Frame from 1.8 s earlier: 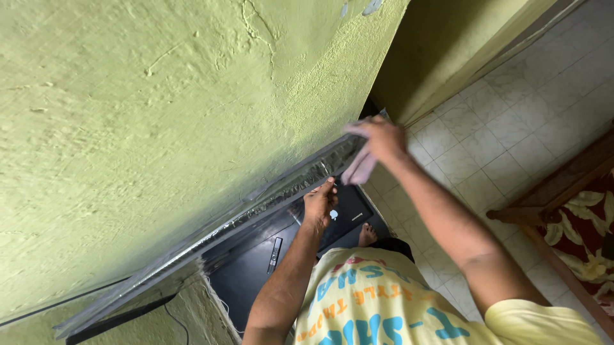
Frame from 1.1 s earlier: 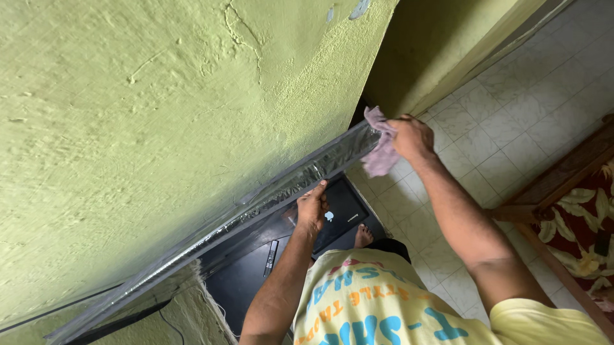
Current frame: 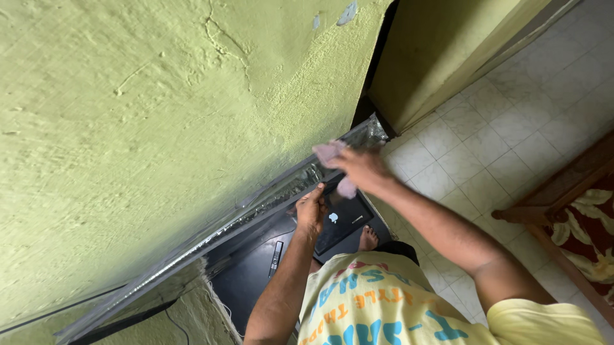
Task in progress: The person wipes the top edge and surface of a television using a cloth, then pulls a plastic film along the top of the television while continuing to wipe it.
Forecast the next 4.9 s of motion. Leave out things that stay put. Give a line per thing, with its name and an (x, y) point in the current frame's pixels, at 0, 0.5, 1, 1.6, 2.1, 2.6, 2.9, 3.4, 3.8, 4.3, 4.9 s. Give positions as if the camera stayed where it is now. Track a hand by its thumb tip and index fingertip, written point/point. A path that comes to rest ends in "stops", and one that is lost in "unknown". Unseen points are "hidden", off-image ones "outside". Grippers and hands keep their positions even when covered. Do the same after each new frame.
pink cleaning cloth: (333, 161) (395, 138) (373, 149) (336, 196) (357, 209) (355, 188) (368, 135) (290, 185) (347, 137) (302, 176) (286, 183)
clear plastic TV cover with grey trim: (249, 213) (240, 218) (227, 226) (227, 226) (222, 230) (234, 225) (234, 230) (244, 226) (241, 222) (238, 223) (242, 219)
left hand: (321, 185)/(322, 193) (319, 185)/(320, 192) (295, 217)/(299, 219) (269, 243)/(275, 242) (288, 197)/(292, 202) (296, 191)/(297, 202) (298, 198)/(300, 211) (297, 206)/(301, 210) (301, 200)/(300, 215) stops
right hand: (345, 172)/(336, 158) (402, 138)/(398, 127) (399, 127)/(372, 127) (352, 169)/(338, 167) (367, 200)/(364, 194) (366, 183)/(364, 178) (361, 157)/(362, 151) (288, 204)/(281, 197) (355, 154)/(345, 141) (326, 171)/(315, 175) (313, 186)/(299, 186)

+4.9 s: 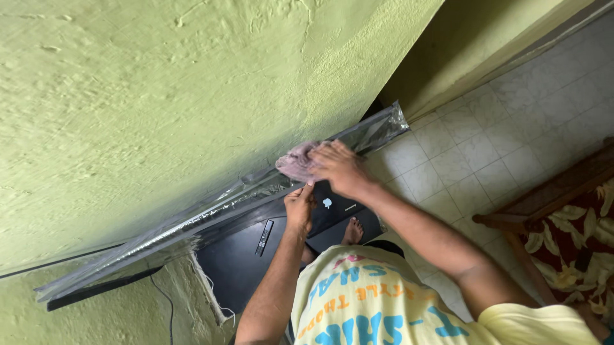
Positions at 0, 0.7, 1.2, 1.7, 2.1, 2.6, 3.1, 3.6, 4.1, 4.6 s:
pink cleaning cloth: (300, 162) (307, 162) (461, 128) (402, 165) (354, 198) (334, 201) (318, 224) (323, 163) (257, 187) (248, 193)
left hand: (311, 182)/(312, 194) (311, 183)/(311, 194) (309, 180)/(314, 184) (314, 186)/(320, 187) (290, 207)/(296, 208) (265, 203)/(266, 203) (260, 192)/(263, 201) (261, 202)/(263, 216) stops
right hand: (327, 169)/(313, 168) (316, 183)/(304, 180) (471, 131)/(467, 119) (423, 153)/(413, 147) (358, 181)/(350, 183) (342, 191)/(335, 191) (330, 215)/(325, 212) (329, 172)/(328, 160) (279, 193)/(267, 190) (251, 215)/(237, 213)

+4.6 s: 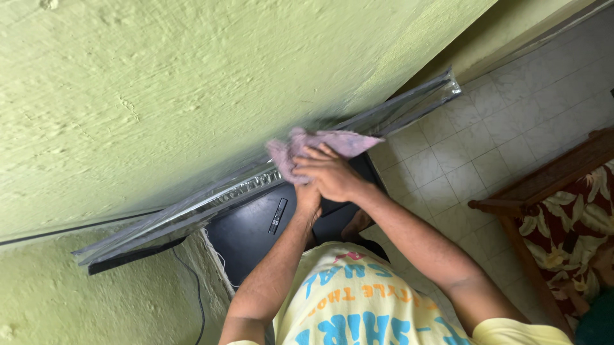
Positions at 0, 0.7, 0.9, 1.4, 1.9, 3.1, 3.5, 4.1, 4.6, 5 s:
pink cleaning cloth: (315, 149) (317, 144) (323, 144) (328, 141) (359, 121) (395, 162) (383, 138) (285, 166) (299, 158) (327, 144)
left hand: (321, 166)/(323, 175) (324, 170)/(323, 169) (324, 166)/(328, 173) (322, 166)/(327, 175) (324, 166)/(329, 173) (312, 169)/(315, 174) (296, 173)/(298, 180) (294, 179)/(296, 185) stops
right hand: (316, 172)/(301, 170) (325, 164)/(312, 159) (357, 154)/(340, 150) (330, 160)/(319, 155) (358, 141)/(355, 130) (415, 154)/(407, 148) (391, 141)/(388, 132) (313, 180)/(301, 171) (305, 172)/(296, 168) (348, 159)/(341, 148)

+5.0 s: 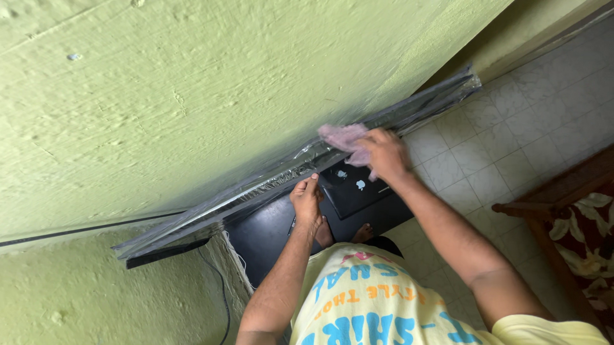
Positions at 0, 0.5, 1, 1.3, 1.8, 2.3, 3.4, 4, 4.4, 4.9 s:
pink cleaning cloth: (347, 141) (403, 176) (360, 208) (367, 213) (338, 214) (251, 184) (316, 153) (201, 217) (299, 204) (333, 200)
clear plastic TV cover with grey trim: (302, 164) (303, 162) (314, 166) (314, 166) (314, 166) (307, 159) (304, 160) (289, 161) (282, 170) (282, 170)
left hand: (314, 175)/(318, 181) (313, 175)/(314, 183) (341, 197)/(341, 188) (362, 217)/(365, 204) (328, 211)/(332, 205) (250, 193)/(259, 187) (347, 170)/(344, 170) (226, 220)/(225, 215) (290, 204)/(291, 195) (299, 197)/(304, 196)
right hand: (368, 155)/(361, 144) (420, 162)/(416, 156) (381, 197)/(369, 196) (372, 192)/(367, 195) (351, 175)/(343, 173) (342, 129)/(339, 127) (345, 117)/(337, 114) (335, 113)/(329, 114) (323, 139)/(318, 134) (346, 186)/(335, 188)

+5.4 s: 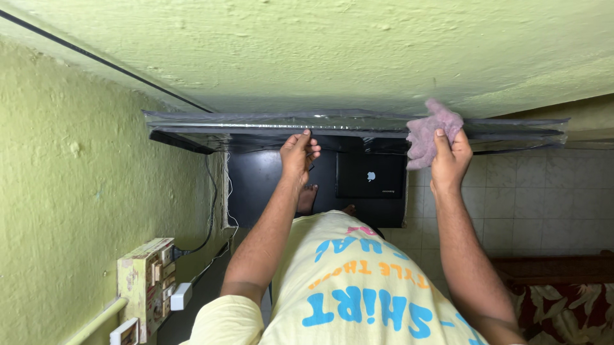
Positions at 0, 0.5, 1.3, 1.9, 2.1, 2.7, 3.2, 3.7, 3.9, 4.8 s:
pink cleaning cloth: (432, 133) (350, 119) (316, 119) (417, 107) (336, 104) (428, 111) (308, 117) (422, 123) (422, 128) (390, 129)
left hand: (308, 131)/(308, 138) (305, 137)/(306, 144) (308, 144)/(308, 143) (308, 138)/(309, 145) (311, 139)/(311, 146) (310, 139)/(310, 146) (307, 144)/(309, 146) (313, 140)/(311, 148) (311, 138)/(311, 144) (252, 137)/(255, 140)
right hand: (435, 130)/(435, 120) (333, 139)/(326, 129) (304, 133)/(297, 121) (409, 125)/(411, 111) (338, 131)/(331, 118) (416, 131)/(415, 116) (312, 147)/(303, 135) (431, 137)/(432, 126) (421, 137)/(425, 128) (415, 122)/(408, 117)

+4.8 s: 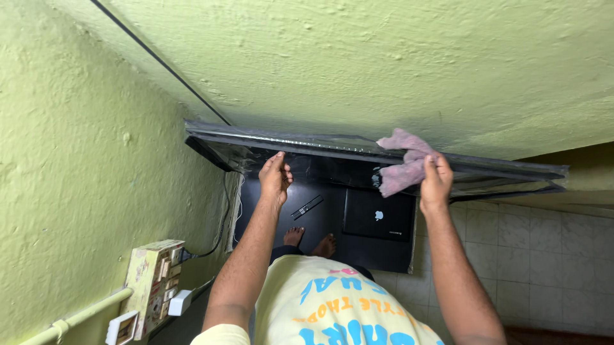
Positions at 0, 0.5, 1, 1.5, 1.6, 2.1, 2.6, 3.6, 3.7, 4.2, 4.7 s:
pink cleaning cloth: (405, 161) (396, 162) (346, 149) (324, 149) (335, 153) (252, 137) (376, 151) (314, 144) (270, 138) (209, 129) (180, 127)
clear plastic TV cover with grey trim: (355, 150) (342, 152) (333, 151) (328, 150) (327, 150) (336, 153) (330, 150) (302, 147) (303, 149) (293, 148) (294, 150)
left hand: (281, 152)/(283, 156) (258, 144)/(258, 152) (255, 149)/(254, 156) (253, 154)/(253, 161) (253, 153)/(254, 160) (257, 160)/(261, 164) (247, 155)/(248, 161) (199, 149)/(200, 158) (201, 149)/(202, 158) (197, 146)/(198, 155) (204, 154)/(203, 151)
right hand: (428, 157)/(423, 152) (421, 153)/(417, 151) (313, 154)/(316, 143) (336, 156)/(332, 142) (346, 153)/(345, 141) (258, 154)/(248, 140) (387, 147)/(383, 137) (282, 134)/(283, 126) (236, 133)/(236, 127) (228, 148)/(219, 138) (166, 140)/(158, 131)

